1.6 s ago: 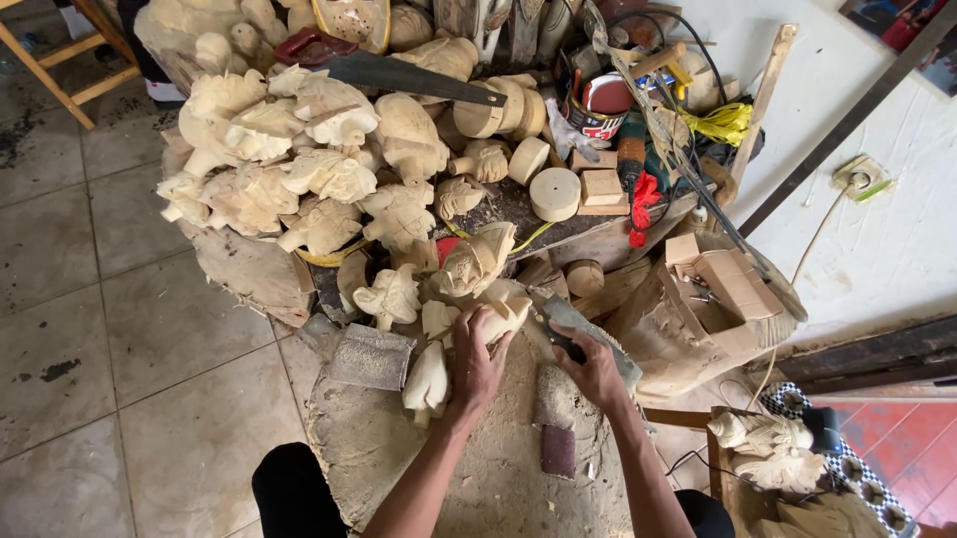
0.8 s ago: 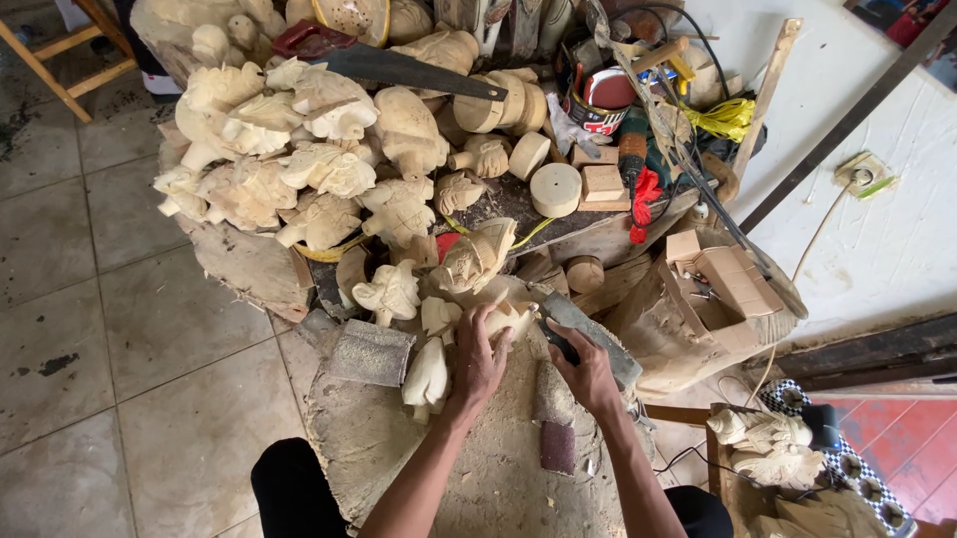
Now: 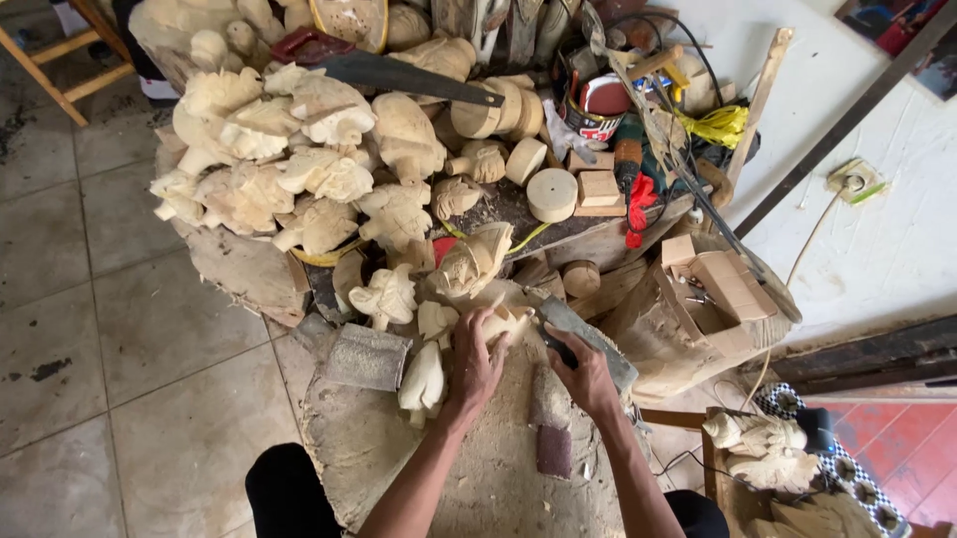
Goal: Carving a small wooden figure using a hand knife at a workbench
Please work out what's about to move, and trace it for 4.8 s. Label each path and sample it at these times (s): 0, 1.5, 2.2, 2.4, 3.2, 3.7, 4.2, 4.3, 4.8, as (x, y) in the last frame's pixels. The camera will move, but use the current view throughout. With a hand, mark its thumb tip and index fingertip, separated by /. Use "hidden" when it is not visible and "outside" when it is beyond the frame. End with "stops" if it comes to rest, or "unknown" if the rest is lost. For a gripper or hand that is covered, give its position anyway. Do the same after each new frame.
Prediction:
small pale wooden figure: (502, 324) (505, 329) (506, 332) (510, 333) (524, 323) (532, 327) (526, 327) stops
left hand: (507, 334)/(490, 311) (515, 338)/(500, 315) (511, 351)/(503, 325) (520, 357)/(494, 319) (526, 351)/(512, 312) (526, 360)/(525, 315) (527, 353)/(519, 312) stops
right hand: (552, 353)/(547, 331) (549, 359)/(542, 334) (552, 365)/(547, 335) (545, 373)/(536, 343) (547, 373)/(541, 345) (545, 368)/(539, 344) (551, 376)/(546, 354) (551, 376)/(546, 355) (545, 369)/(536, 346)

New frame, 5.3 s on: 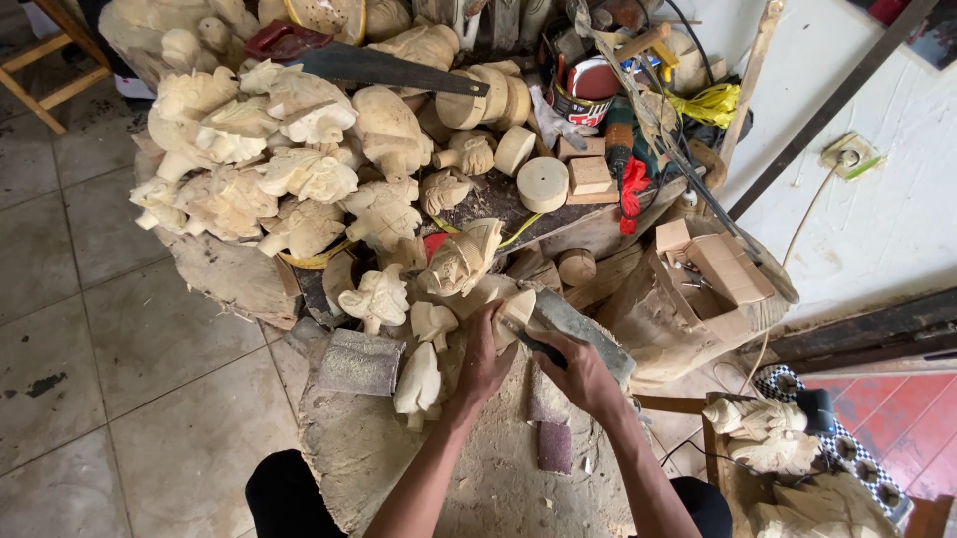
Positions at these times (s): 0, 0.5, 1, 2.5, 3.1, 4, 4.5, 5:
black-handled carving knife: (538, 345) (535, 351) (540, 348) (537, 338) (543, 347) (543, 325) stops

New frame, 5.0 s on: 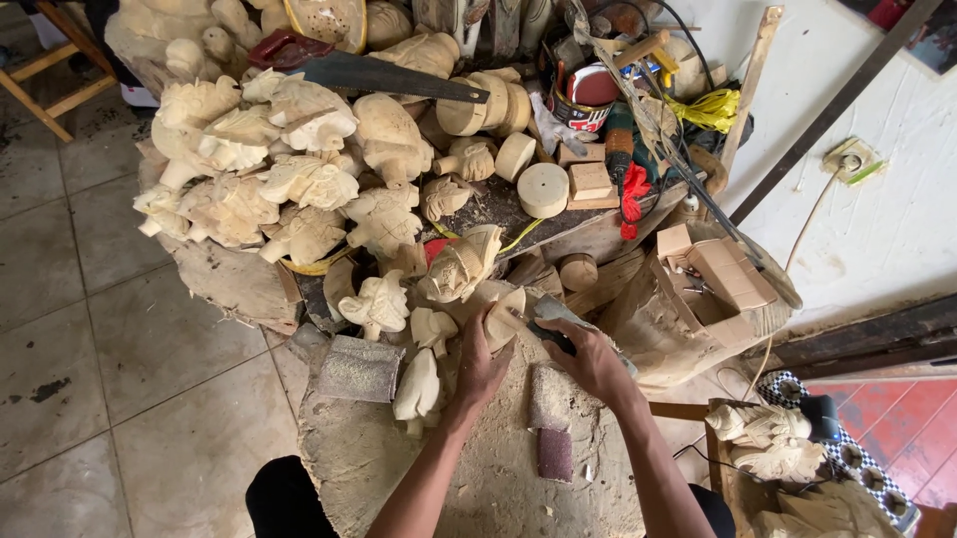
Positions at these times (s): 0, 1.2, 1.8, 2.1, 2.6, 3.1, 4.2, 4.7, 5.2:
right hand: (543, 344)/(535, 328) (537, 339)/(528, 322) (540, 342)/(532, 327) (540, 341)/(532, 323) (543, 339)/(534, 320) (541, 328)/(530, 312) (545, 345)/(538, 328) (547, 331)/(540, 310) (545, 347)/(538, 326)

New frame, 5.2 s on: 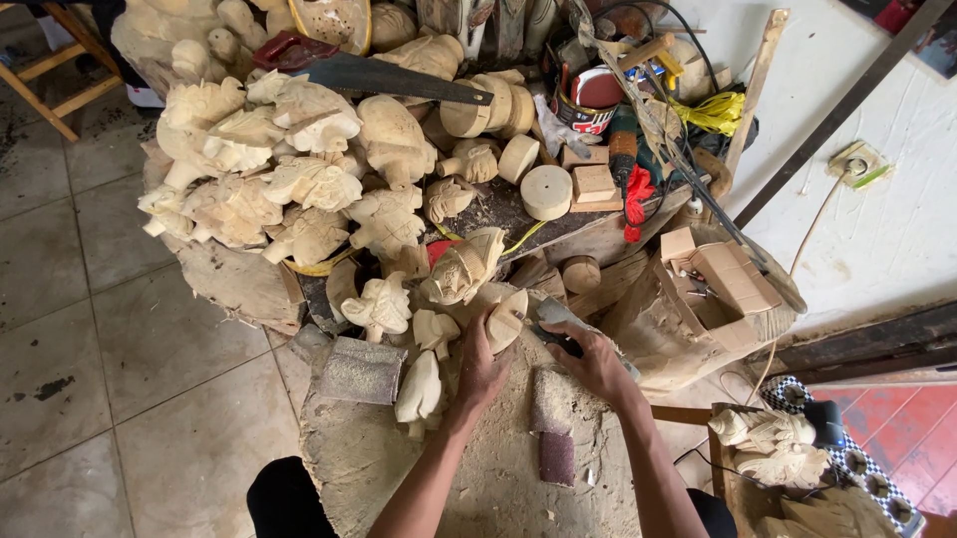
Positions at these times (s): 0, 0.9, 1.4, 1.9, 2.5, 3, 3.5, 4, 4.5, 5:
small pale wooden figure: (505, 321) (509, 323) (522, 324) (523, 328) (524, 327) (523, 322) stops
left hand: (518, 339)/(495, 309) (524, 341)/(501, 307) (528, 353)/(513, 312) (530, 359)/(513, 317) (541, 363)/(513, 302) (529, 346)/(514, 292) (537, 337)/(515, 289) (541, 340)/(516, 287) (538, 341)/(515, 289) (530, 338)/(511, 291)

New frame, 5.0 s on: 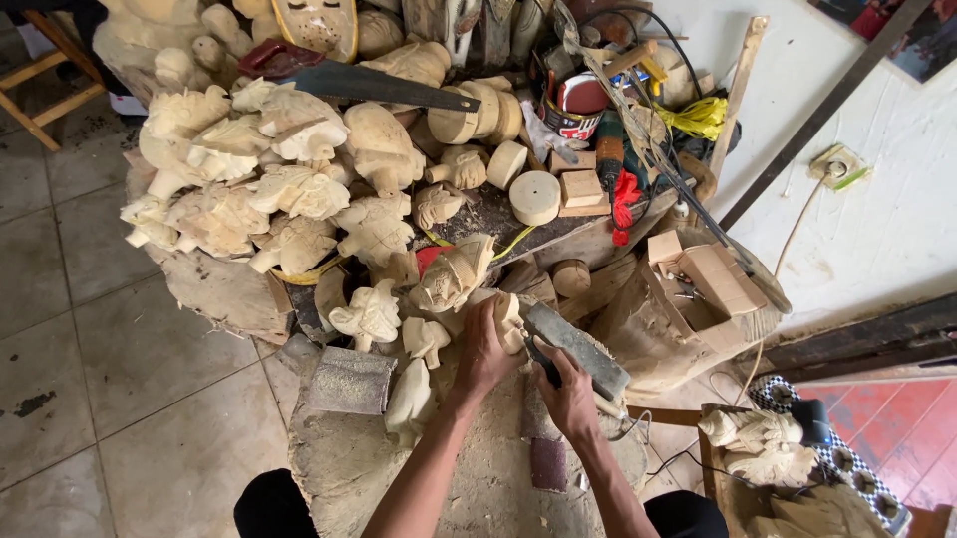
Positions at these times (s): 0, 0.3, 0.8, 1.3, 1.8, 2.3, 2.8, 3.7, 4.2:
left hand: (520, 344)/(500, 297) (521, 340)/(501, 296) (520, 343)/(501, 297) (520, 341)/(500, 296) (521, 352)/(504, 296) (501, 376)/(506, 318) (503, 376)/(509, 319) (495, 364)/(511, 306) (498, 364)/(512, 304)
right hand: (532, 368)/(531, 342) (535, 365)/(534, 339) (533, 369)/(532, 341) (537, 364)/(534, 339) (535, 369)/(531, 341) (546, 374)/(538, 348) (544, 364)/(532, 348) (546, 358)/(536, 342) (546, 350)/(536, 341)

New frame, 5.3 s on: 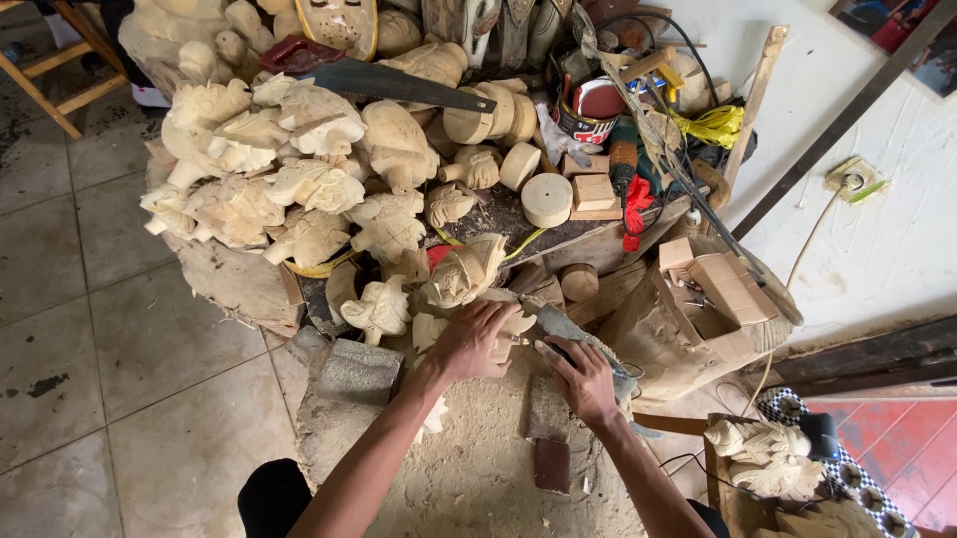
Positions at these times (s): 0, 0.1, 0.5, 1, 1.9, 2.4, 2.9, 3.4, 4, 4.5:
black-handled carving knife: (558, 350) (558, 351) (568, 340) (580, 328) (561, 356) (559, 344) (558, 348) (556, 350) stops
left hand: (506, 363)/(520, 307) (505, 363)/(519, 307) (507, 363)/(521, 309) (505, 359)/(522, 307) (505, 361)/(521, 308) (505, 367)/(524, 312) (511, 343)/(520, 302) (527, 361)/(501, 307) stops
right hand: (552, 358)/(539, 347) (552, 358)/(540, 347) (564, 350)/(550, 336) (581, 337)/(576, 319) (562, 372)/(553, 343) (560, 362)/(551, 331) (559, 361)/(558, 332) (557, 363)/(555, 337) (557, 356)/(541, 332) (554, 362)/(537, 341)

